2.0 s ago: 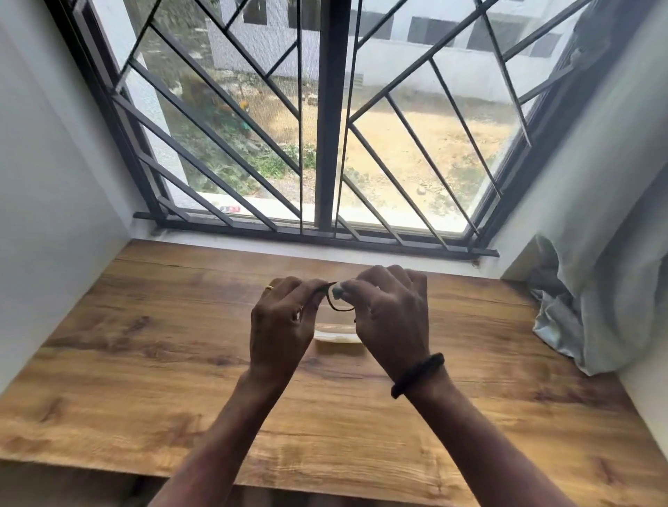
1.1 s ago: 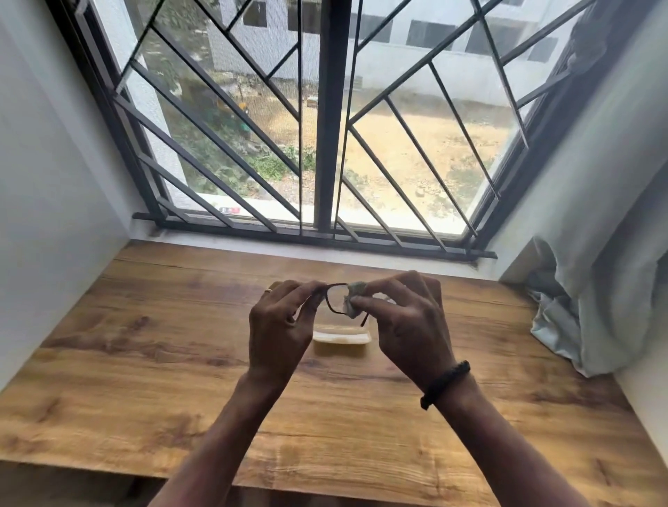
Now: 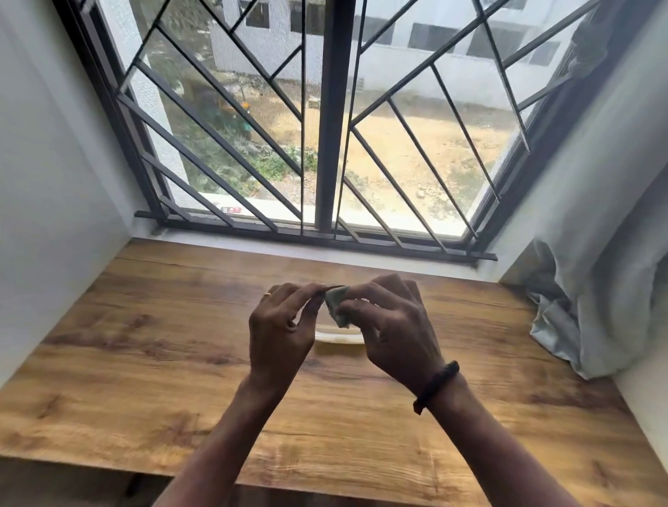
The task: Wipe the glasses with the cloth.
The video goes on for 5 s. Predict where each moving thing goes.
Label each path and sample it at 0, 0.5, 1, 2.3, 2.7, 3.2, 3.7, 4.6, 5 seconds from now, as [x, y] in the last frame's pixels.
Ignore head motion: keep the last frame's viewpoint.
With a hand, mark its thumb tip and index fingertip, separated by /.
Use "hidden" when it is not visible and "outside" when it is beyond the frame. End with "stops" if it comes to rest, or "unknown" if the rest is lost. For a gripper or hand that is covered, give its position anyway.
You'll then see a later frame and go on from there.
black-framed eyeglasses: [344, 297] [362, 297] [365, 298] [353, 300] [350, 299] [352, 299] [347, 303] [343, 295] [342, 299]
small teal cleaning cloth: [337, 305] [382, 293] [392, 292] [374, 294] [369, 308] [383, 297] [360, 304] [417, 325] [403, 370]
left hand: [314, 296]/[320, 283] [316, 293]/[317, 283] [315, 293]/[318, 281] [305, 294]/[307, 282] [302, 293]/[302, 280] [303, 294]/[305, 281] [300, 294]/[302, 282] [295, 293]/[294, 283] [294, 295]/[295, 283]
right hand: [351, 311]/[343, 311] [395, 289]/[391, 286] [398, 292]/[393, 290] [385, 304]/[376, 302] [380, 319]/[371, 320] [389, 309]/[382, 304] [370, 314]/[362, 311] [416, 325]/[415, 319] [407, 373]/[408, 371]

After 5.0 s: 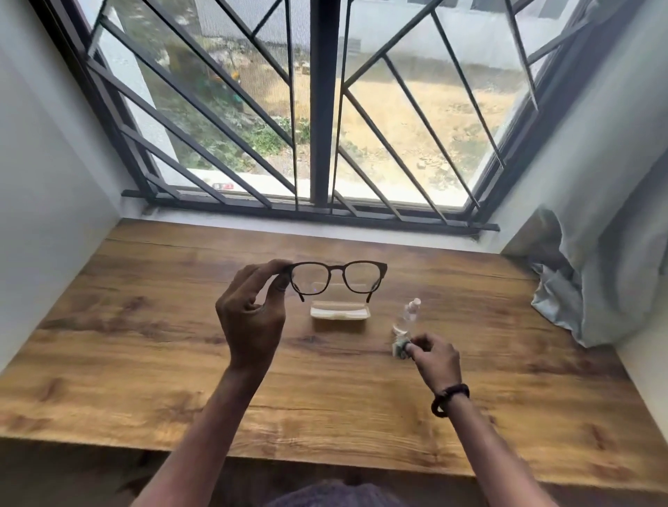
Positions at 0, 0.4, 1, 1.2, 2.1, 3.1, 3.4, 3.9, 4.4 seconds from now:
black-framed eyeglasses: [336, 277] [337, 275] [353, 277] [351, 278] [361, 286] [369, 283] [370, 284] [372, 275] [367, 283]
small teal cleaning cloth: [402, 346] [408, 376] stops
left hand: [286, 274]/[286, 261] [288, 270]/[287, 258] [301, 267]/[302, 257] [300, 266]/[302, 256] [317, 285]/[318, 268] [320, 284]/[322, 266] [322, 286]/[324, 269] [313, 313]/[307, 302] [316, 317]/[315, 312]
right hand: [406, 348]/[407, 346] [413, 386]/[412, 381] [401, 278]/[405, 253] [397, 279]/[394, 267] [412, 280]/[407, 273] [412, 283]/[410, 272] [411, 283]/[411, 272] [408, 277]/[407, 266] [400, 281]/[400, 272]

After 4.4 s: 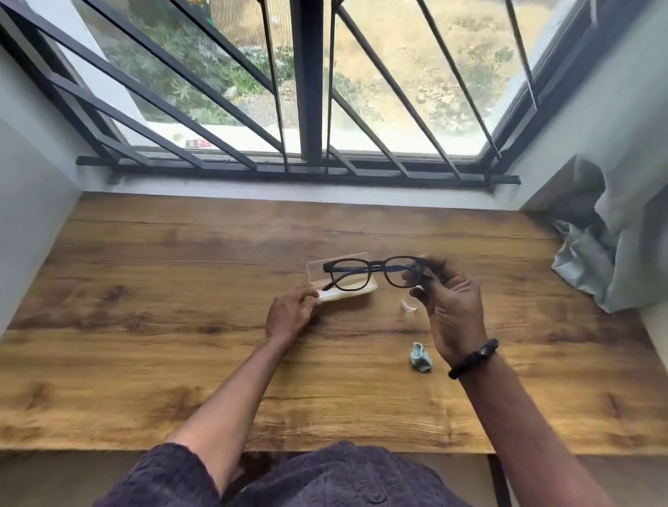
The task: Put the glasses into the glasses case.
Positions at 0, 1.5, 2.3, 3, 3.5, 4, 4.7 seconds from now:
black-framed eyeglasses: [377, 273] [320, 319] [321, 322] [324, 319] [324, 314] [332, 315] [332, 315]
translucent hinged glasses case: [342, 284] [320, 315] [318, 317] [318, 317] [316, 316] [315, 319] [342, 336]
left hand: [317, 299]/[316, 294] [298, 339]/[284, 311] [300, 339]/[284, 309] [302, 335]/[289, 311] [304, 323]/[296, 310] [304, 324]/[290, 303] [381, 345]/[381, 338]
right hand: [417, 270]/[417, 259] [359, 316]/[349, 308] [364, 313]/[355, 310] [362, 312]/[357, 308] [368, 309]/[358, 305] [389, 322]/[379, 314] [426, 358]/[432, 345]

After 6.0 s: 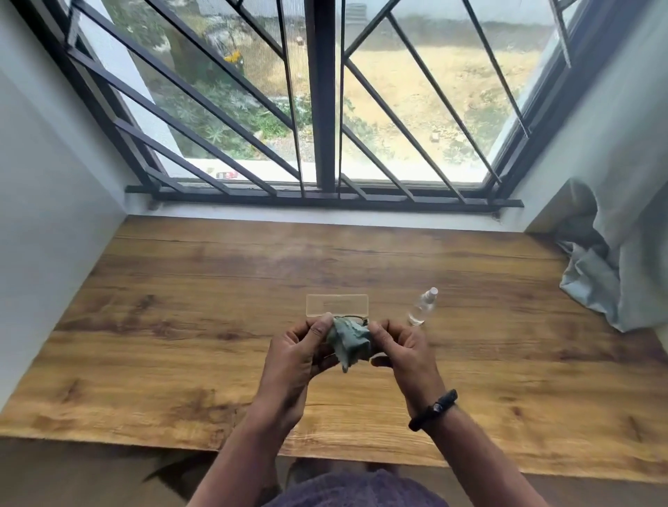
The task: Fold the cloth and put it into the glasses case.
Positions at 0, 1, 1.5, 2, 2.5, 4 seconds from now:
small teal cleaning cloth: [350, 341] [359, 338] [359, 354] [346, 353] [337, 350] [308, 361]
left hand: [330, 318]/[340, 323] [350, 330]/[354, 335] [346, 331]/[347, 341] [342, 318]/[342, 319] [328, 300]/[328, 301] [301, 297]/[304, 302]
right hand: [369, 323]/[361, 334] [376, 324]/[373, 331] [374, 333]/[373, 339] [357, 348]/[355, 350] [357, 354]/[352, 351] [315, 361]/[307, 356]

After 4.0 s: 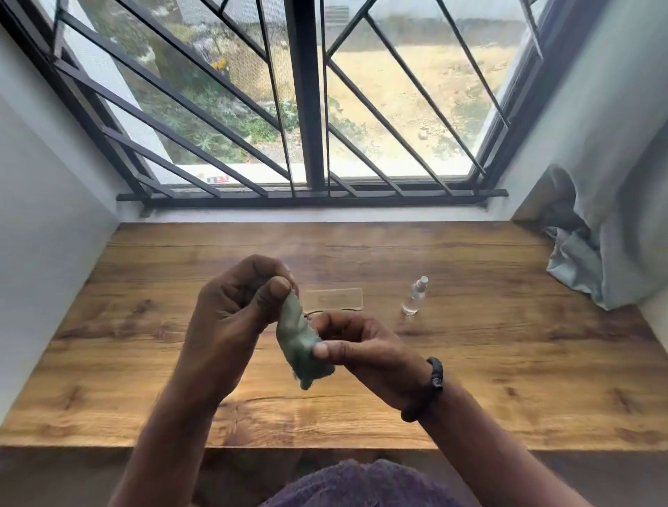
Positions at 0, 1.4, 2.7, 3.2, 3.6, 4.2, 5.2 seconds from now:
small teal cleaning cloth: [302, 343] [342, 349] [371, 389] [369, 390] [371, 381] [373, 377] [360, 371]
left hand: [291, 279]/[295, 286] [295, 322]/[298, 326] [339, 425]/[338, 422] [332, 416]/[332, 414] [341, 372]/[340, 368] [347, 354]/[347, 352] [345, 391]/[338, 372]
right hand: [309, 344]/[302, 341] [383, 339]/[391, 345] [401, 434]/[399, 434] [400, 429]/[399, 430] [404, 391]/[406, 392] [406, 370]/[409, 375] [363, 375]/[354, 361]

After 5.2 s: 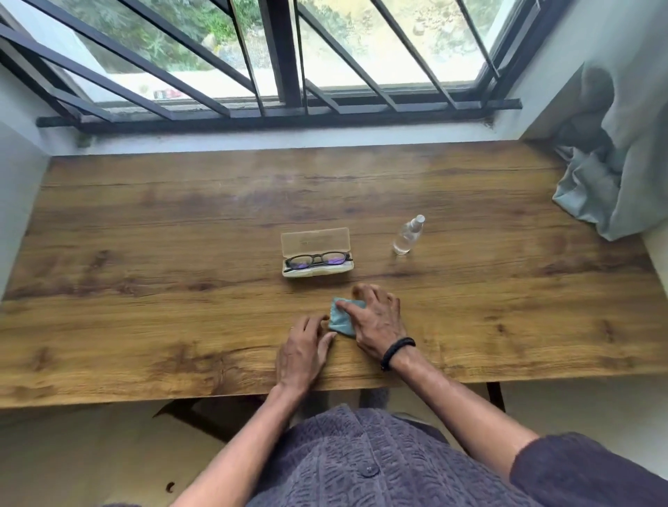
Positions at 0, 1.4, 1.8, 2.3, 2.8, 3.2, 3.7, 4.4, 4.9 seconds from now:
small teal cleaning cloth: [348, 317] [361, 319] [358, 317] [359, 318] [371, 321] [374, 327] [372, 319] [368, 320] [364, 317]
left hand: [333, 337]/[325, 319] [332, 304]/[330, 300] [326, 299]/[325, 299] [339, 301]/[337, 295] [376, 303]/[371, 292] [385, 304]/[380, 297] [357, 293]/[355, 295] [361, 303]/[357, 297] [359, 298]/[356, 295]
right hand: [351, 321]/[342, 307] [332, 346]/[336, 336] [331, 352]/[333, 342] [341, 335]/[343, 339] [371, 337]/[370, 341] [387, 340]/[385, 347] [394, 339]/[394, 340] [380, 316]/[384, 310] [375, 306]/[378, 302]

